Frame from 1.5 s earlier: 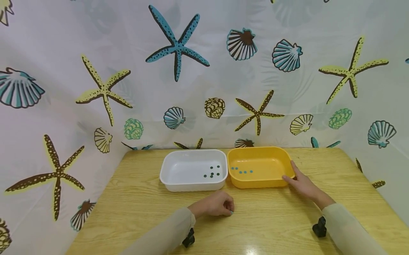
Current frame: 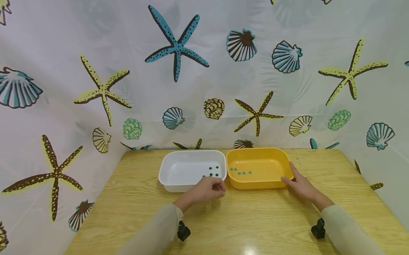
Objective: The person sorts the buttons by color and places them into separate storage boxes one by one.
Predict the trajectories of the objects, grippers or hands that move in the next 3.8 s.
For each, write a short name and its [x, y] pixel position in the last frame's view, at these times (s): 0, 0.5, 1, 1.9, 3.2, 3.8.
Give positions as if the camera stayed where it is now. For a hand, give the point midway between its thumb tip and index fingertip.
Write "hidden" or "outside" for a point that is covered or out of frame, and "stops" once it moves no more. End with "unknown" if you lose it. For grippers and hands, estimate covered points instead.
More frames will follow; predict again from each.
small blue button: [224, 193] [233, 176] [239, 166] [241, 163] [238, 167] [238, 167]
left hand: [213, 186] [221, 172] [226, 161] [228, 158] [229, 154] [224, 161]

